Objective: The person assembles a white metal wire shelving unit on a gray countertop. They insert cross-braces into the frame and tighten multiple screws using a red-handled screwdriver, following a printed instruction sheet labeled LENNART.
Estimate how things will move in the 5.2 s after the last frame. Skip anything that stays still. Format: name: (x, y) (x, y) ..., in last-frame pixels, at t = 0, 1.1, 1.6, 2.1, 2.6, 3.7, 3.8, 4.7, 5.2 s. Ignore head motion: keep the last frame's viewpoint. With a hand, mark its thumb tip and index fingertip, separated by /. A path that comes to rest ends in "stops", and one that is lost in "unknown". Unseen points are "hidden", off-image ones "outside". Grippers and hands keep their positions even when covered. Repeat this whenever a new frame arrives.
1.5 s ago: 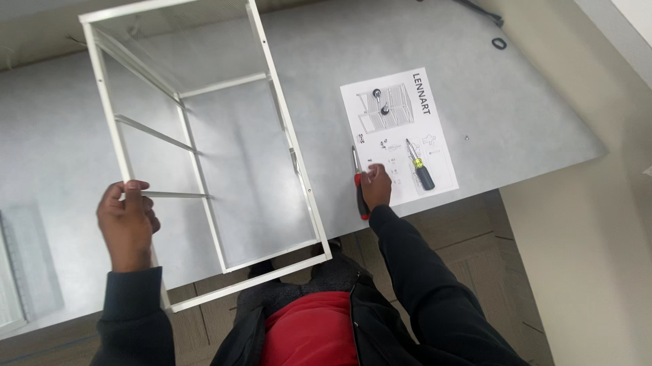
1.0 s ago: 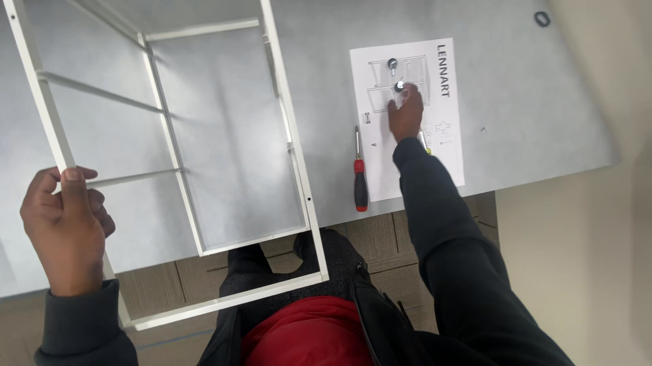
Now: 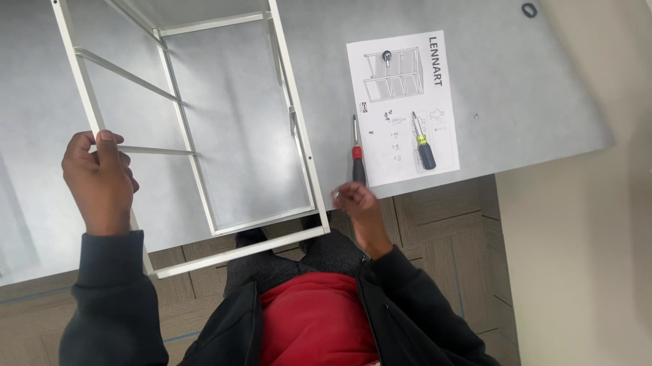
white metal shelving frame: (204, 102) (201, 116) (204, 117) (207, 118) (211, 112) (203, 118) (202, 124) (208, 130) (209, 126)
small black caster wheel: (338, 194) (327, 241) stops
small black caster wheel: (386, 56) (386, 56) (386, 56) (386, 56) (386, 56) (386, 56) (386, 56) (381, 100) (335, 193)
left hand: (100, 134)/(119, 148) (330, 253)/(314, 222) (331, 253)/(318, 221) (330, 248)/(318, 220) (331, 240)/(322, 218) (315, 219)/(306, 219) (312, 219)/(303, 221) (310, 216)/(304, 218) (305, 251)/(304, 233)
right hand: (337, 200)/(340, 190) (323, 234)/(337, 234) (320, 231)/(334, 233) (324, 232)/(324, 227) (329, 225)/(327, 223) (381, 122)/(380, 116) (386, 104)/(387, 94) (373, 104)/(375, 100) (351, 171)/(350, 161)

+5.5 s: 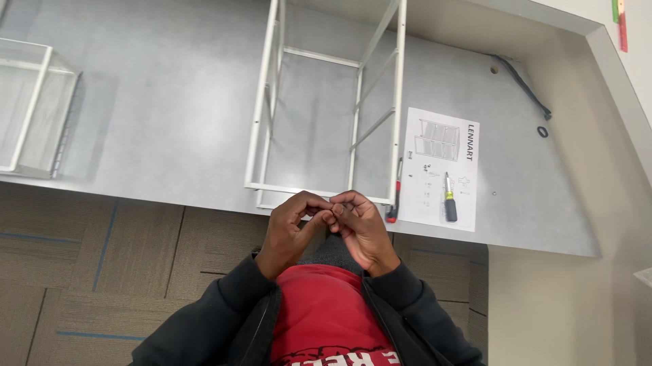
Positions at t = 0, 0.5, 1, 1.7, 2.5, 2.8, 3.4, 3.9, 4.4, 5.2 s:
white metal shelving frame: (326, 102) (326, 102) (326, 102) (330, 95) (336, 93) (337, 95) (339, 89) (341, 90) (332, 91) (306, 103)
small black caster wheel: (332, 208) (242, 237) (239, 204) (240, 201) (247, 194) (244, 193) (245, 190) stops
left hand: (331, 213)/(334, 204) (255, 218)/(258, 216) (249, 215)/(251, 175) (250, 218)/(257, 180) (252, 208)/(259, 179) (249, 207)/(255, 181) (251, 205)/(251, 181) (253, 203)/(251, 185) (257, 200)/(257, 178) (341, 198)/(341, 184)
right hand: (336, 208)/(333, 202) (262, 227)/(253, 229) (258, 195)/(247, 194) (255, 195)/(245, 194) (259, 190)/(250, 189) (254, 190)/(244, 192) (255, 186)/(245, 187) (258, 186)/(249, 186) (279, 197)/(269, 187) (384, 210)/(383, 206)

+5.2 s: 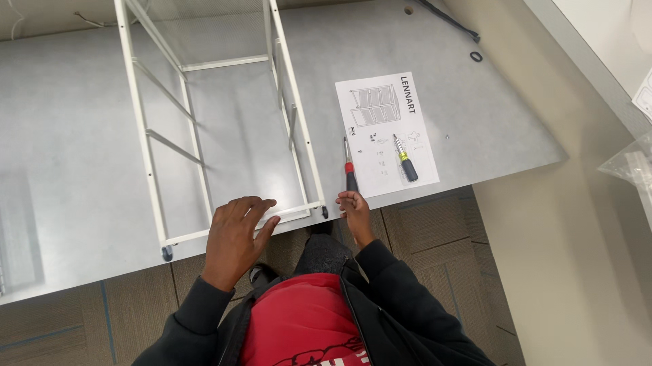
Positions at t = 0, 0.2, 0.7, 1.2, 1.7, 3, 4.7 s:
white metal shelving frame: (224, 122) (214, 117) (219, 121) (238, 113) stops
left hand: (277, 219)/(274, 203) (303, 212)/(300, 198) (320, 203)/(313, 193) (289, 224)/(287, 212) (152, 340)/(153, 325) outside outside
right hand: (341, 199)/(339, 195) (345, 197)/(347, 192) (350, 193)/(354, 182) (329, 199)/(324, 178) (245, 265)/(241, 253) (33, 252)/(35, 247) (131, 310)/(130, 310)

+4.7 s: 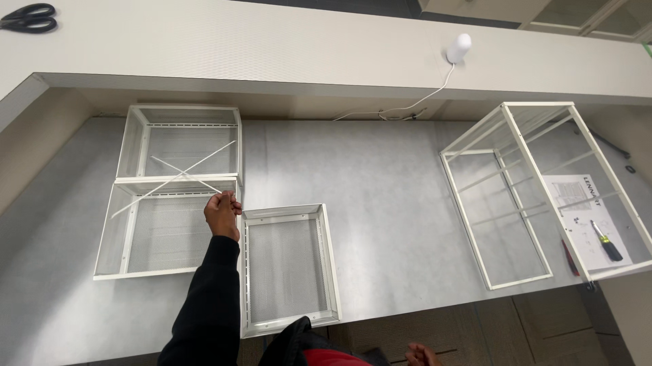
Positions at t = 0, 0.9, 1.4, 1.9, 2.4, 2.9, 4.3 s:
white X-shaped cross-brace: (183, 173) (513, 227) outside outside outside (633, 176) (599, 174)
left hand: (229, 196)/(232, 194) (457, 307)/(456, 309) outside outside (631, 289)/(620, 296) (587, 239)/(586, 227) (559, 227)/(558, 221)
right hand: (425, 342)/(409, 343) outside outside outside (649, 216)/(637, 212) (573, 175)/(571, 183) (552, 173)/(560, 183)

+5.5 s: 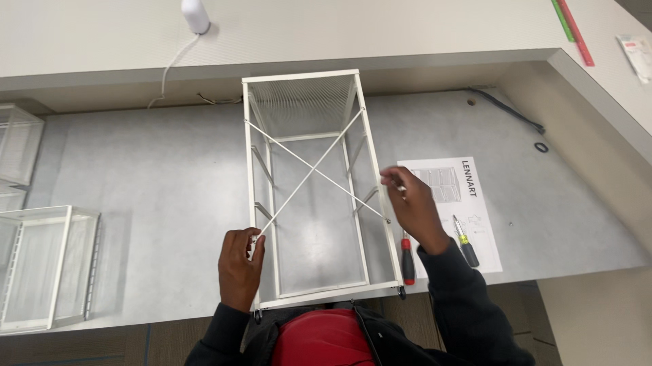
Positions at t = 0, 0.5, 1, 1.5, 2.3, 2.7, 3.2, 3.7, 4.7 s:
red-handled screwdriver: (406, 250) (406, 250) (406, 250) (406, 250) (406, 250) (406, 250) (406, 250) (406, 247) (442, 263)
small metal screw: hidden (423, 226) (423, 226) (422, 227) (420, 229) (396, 273) (388, 283) (370, 266) (366, 252)
left hand: (260, 238)/(259, 232) (262, 237)/(258, 231) (267, 234)/(248, 222) (258, 235)/(243, 227) (287, 247)/(283, 239) (395, 280)/(403, 270) (394, 284)/(394, 279) (374, 266)/(373, 261) (371, 254)/(370, 251)
right hand: (387, 180)/(381, 175) (386, 231)/(384, 215) (414, 241)/(422, 234) (421, 236)/(415, 228) (423, 231)/(430, 229) (397, 277)/(404, 272) (394, 281)/(396, 276) (397, 269)/(412, 261) (486, 284)/(486, 261)

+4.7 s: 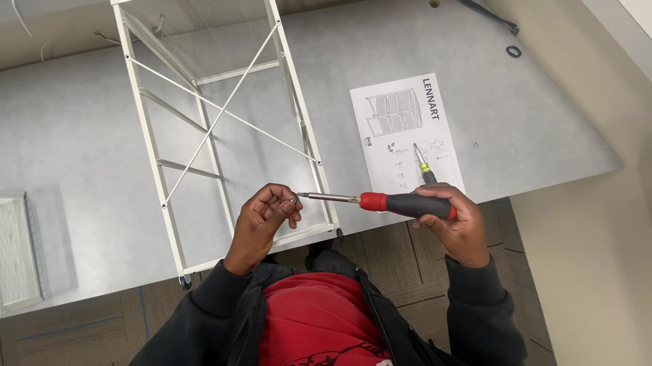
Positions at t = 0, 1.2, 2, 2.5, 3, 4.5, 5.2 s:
red-handled screwdriver: (377, 201) (378, 204) (391, 177) (371, 149) (346, 148) (321, 129) (307, 133)
small metal screw: (293, 200) (300, 201) (313, 177) (317, 155) (315, 157) hidden hidden
left hand: (292, 203)/(293, 200) (296, 204)/(298, 201) (315, 182)/(315, 172) (320, 159)/(322, 154) (317, 160)/(319, 155) (322, 153)/(328, 152) (319, 153)/(326, 153)
right hand: (421, 219)/(423, 194) (424, 213)/(421, 195) (439, 176)/(438, 161) (387, 147)/(404, 118) (348, 152)/(356, 111) (323, 119)/(324, 89) (321, 112)/(313, 131)

